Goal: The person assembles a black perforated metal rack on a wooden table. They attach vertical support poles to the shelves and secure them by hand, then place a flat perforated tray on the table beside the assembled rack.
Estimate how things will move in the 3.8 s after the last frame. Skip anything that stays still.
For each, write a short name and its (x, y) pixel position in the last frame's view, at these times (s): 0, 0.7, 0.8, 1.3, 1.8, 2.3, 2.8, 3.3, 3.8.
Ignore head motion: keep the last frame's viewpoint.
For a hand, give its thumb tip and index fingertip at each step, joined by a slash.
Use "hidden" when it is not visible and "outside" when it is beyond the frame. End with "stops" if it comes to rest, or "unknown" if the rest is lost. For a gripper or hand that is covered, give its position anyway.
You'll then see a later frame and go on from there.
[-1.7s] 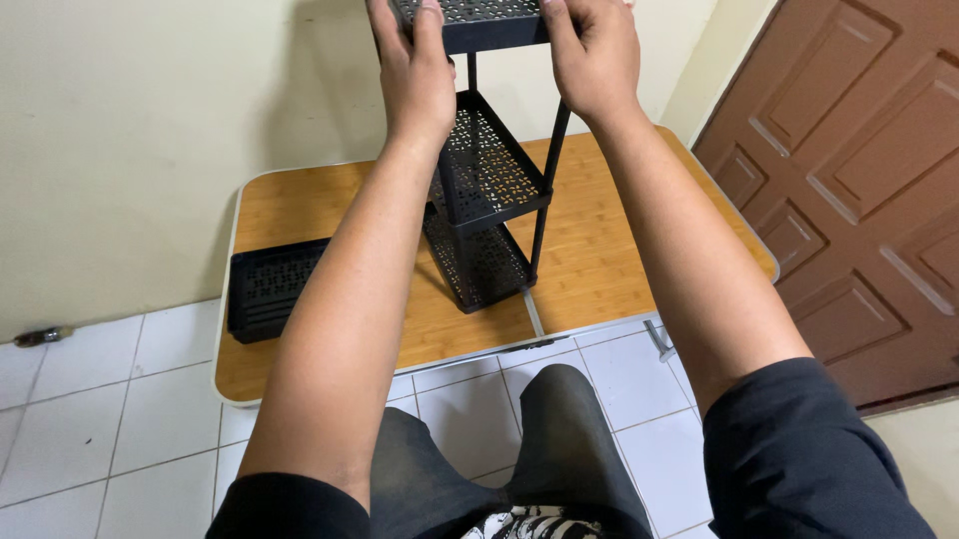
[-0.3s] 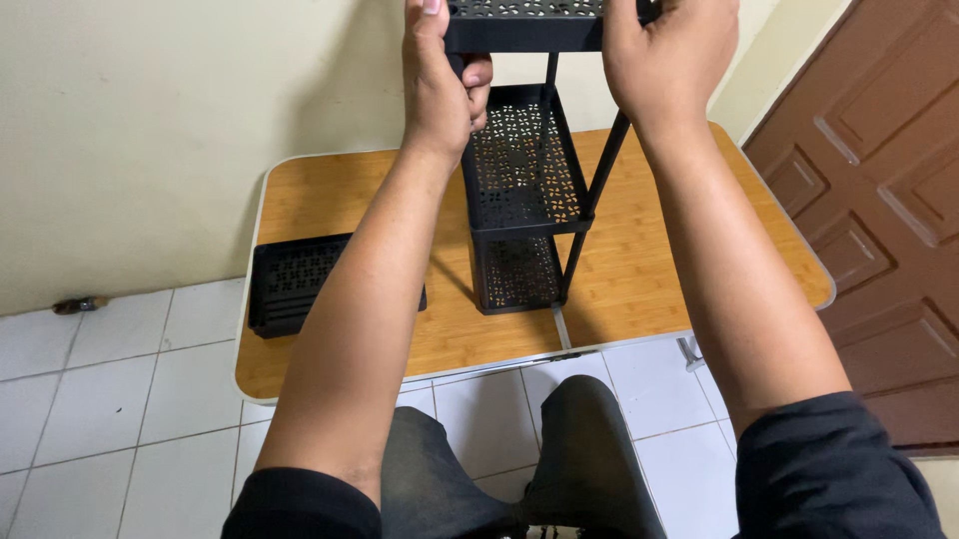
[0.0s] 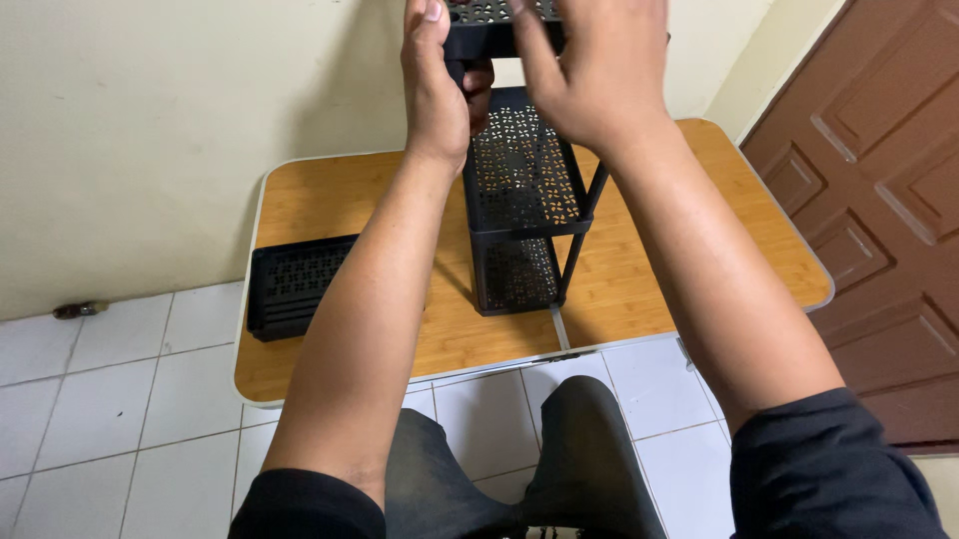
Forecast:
black three-tier perforated rack: (523, 162) (516, 180) (513, 180) (513, 181) (520, 183) (515, 181) (507, 182) (510, 184) (515, 161)
left hand: (430, 5)/(460, 2) (430, 10)/outside (429, 8)/outside (433, 13)/(462, 13) (427, 9)/outside (425, 6)/(457, 1) (427, 11)/(459, 10) (429, 11)/(460, 9) outside
right hand: (510, 16)/(514, 6) (476, 49)/(458, 3) (475, 49)/(457, 8) (478, 52)/(457, 17) (480, 53)/(454, 12) (469, 50)/(449, 9) (473, 53)/(451, 17) (469, 51)/(453, 15) (518, 53)/(520, 2)

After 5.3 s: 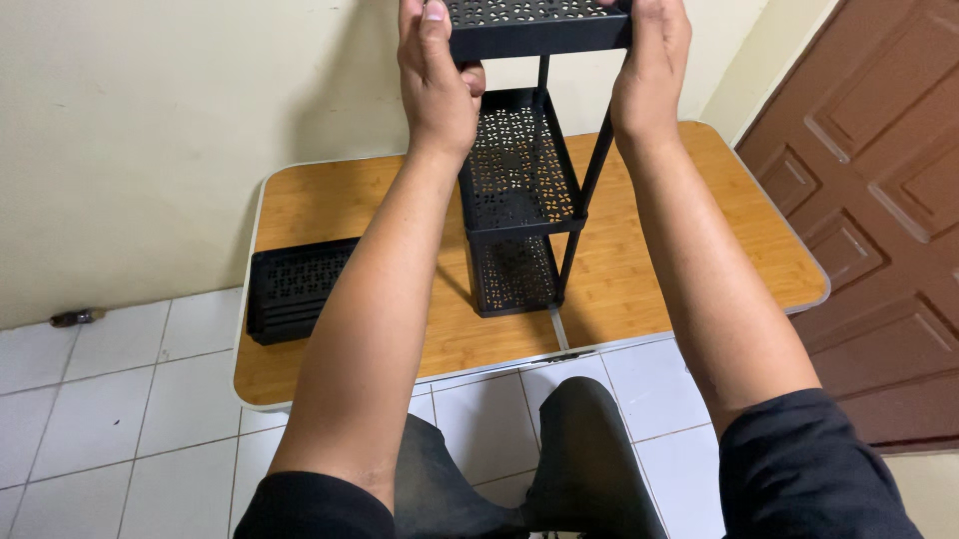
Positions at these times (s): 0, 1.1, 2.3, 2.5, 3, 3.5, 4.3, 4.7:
black three-tier perforated rack: (518, 162) (539, 164) (544, 168) (544, 166) (539, 168) (541, 170) (538, 167) (532, 159)
left hand: (431, 4)/outside (497, 31)/outside (532, 49)/outside (531, 50)/outside (536, 46)/outside (537, 49)/(581, 3) (508, 18)/outside (452, 13)/(476, 19)
right hand: outside/(611, 2) (579, 45)/outside (615, 37)/outside (608, 37)/outside (593, 41)/outside (600, 42)/outside (654, 3)/(637, 14) (661, 1)/(615, 3)

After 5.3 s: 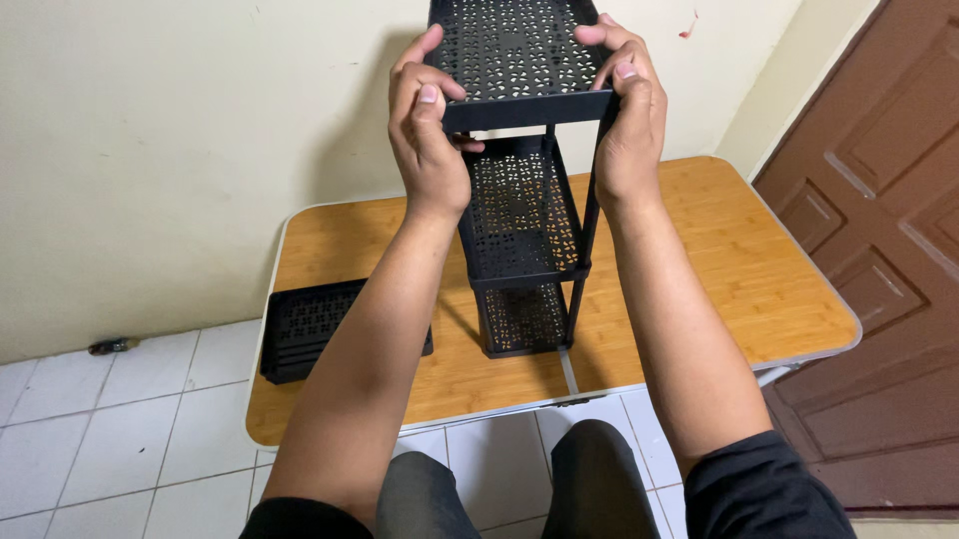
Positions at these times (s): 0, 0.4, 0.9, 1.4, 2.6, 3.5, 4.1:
left hand: (426, 84)/(458, 102) (424, 86)/(444, 102) (422, 84)/(445, 97) (428, 83)/(447, 98) (424, 95)/(451, 86) (424, 94)/(446, 82) (422, 92)/(443, 97)
right hand: (629, 64)/(601, 94) (628, 63)/(604, 88) (630, 65)/(586, 70) (630, 67)/(601, 87) (633, 61)/(613, 90) stops

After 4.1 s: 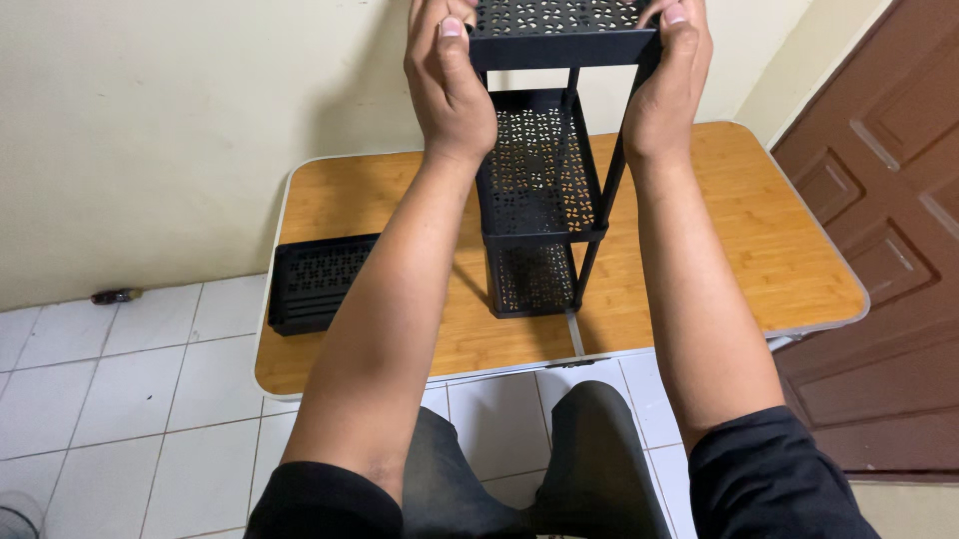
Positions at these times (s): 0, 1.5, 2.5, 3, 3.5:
black three-tier perforated rack: (538, 162) (584, 170) (582, 162) (580, 158) (573, 158)
left hand: (445, 25)/(466, 35) (585, 154)/(579, 105) (525, 135)/(514, 90) (511, 117)/(492, 73) (489, 99)/(467, 62)
right hand: (679, 15)/(646, 39) (523, 23)/(593, 10) outside (735, 23)/(784, 2) (719, 32)/(721, 75)

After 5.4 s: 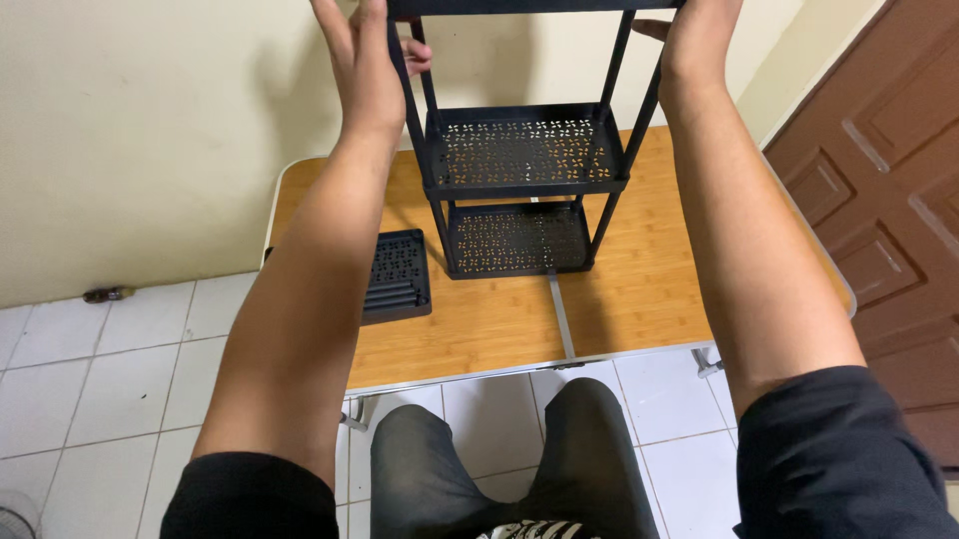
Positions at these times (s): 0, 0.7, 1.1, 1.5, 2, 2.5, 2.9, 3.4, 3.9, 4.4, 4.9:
black three-tier perforated rack: (524, 150) (516, 142) (517, 147) (516, 145) (518, 144) (519, 144) (505, 143) stops
left hand: outside outside outside outside outside outside outside/(336, 11) (331, 50)/(326, 42) (337, 99)/(337, 91) (320, 163)/(320, 157) (275, 207)/(285, 204)
right hand: outside outside outside outside outside outside outside (670, 35)/(667, 21) (623, 91)/(614, 84) (531, 149)/(528, 139) (457, 181)/(457, 176)

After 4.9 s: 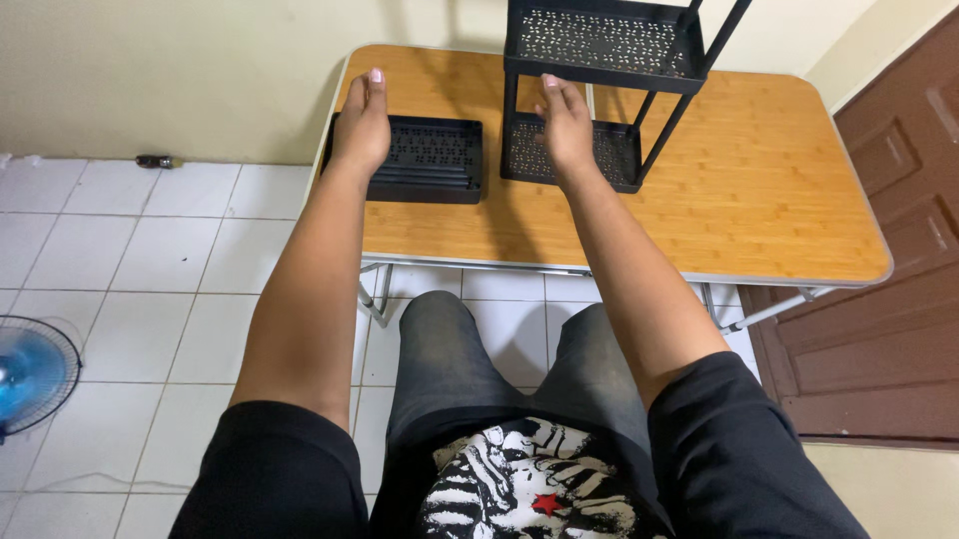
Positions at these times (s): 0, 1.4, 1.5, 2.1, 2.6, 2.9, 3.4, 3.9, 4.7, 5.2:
left hand: (375, 72)/(377, 76) (360, 100)/(370, 112) (360, 98)/(369, 113) (338, 98)/(355, 120) (337, 113)/(356, 130) (336, 112)/(353, 127) (310, 109)/(332, 129) (314, 99)/(346, 122) (312, 91)/(346, 120) (332, 101)/(362, 131)
right hand: (550, 80)/(545, 80) (460, 114)/(459, 123) (464, 117)/(462, 129) (472, 94)/(475, 108) (482, 97)/(482, 113) (482, 104)/(480, 115) (473, 113)/(470, 124) (492, 110)/(490, 125) (499, 126)/(496, 142) (496, 119)/(491, 133)

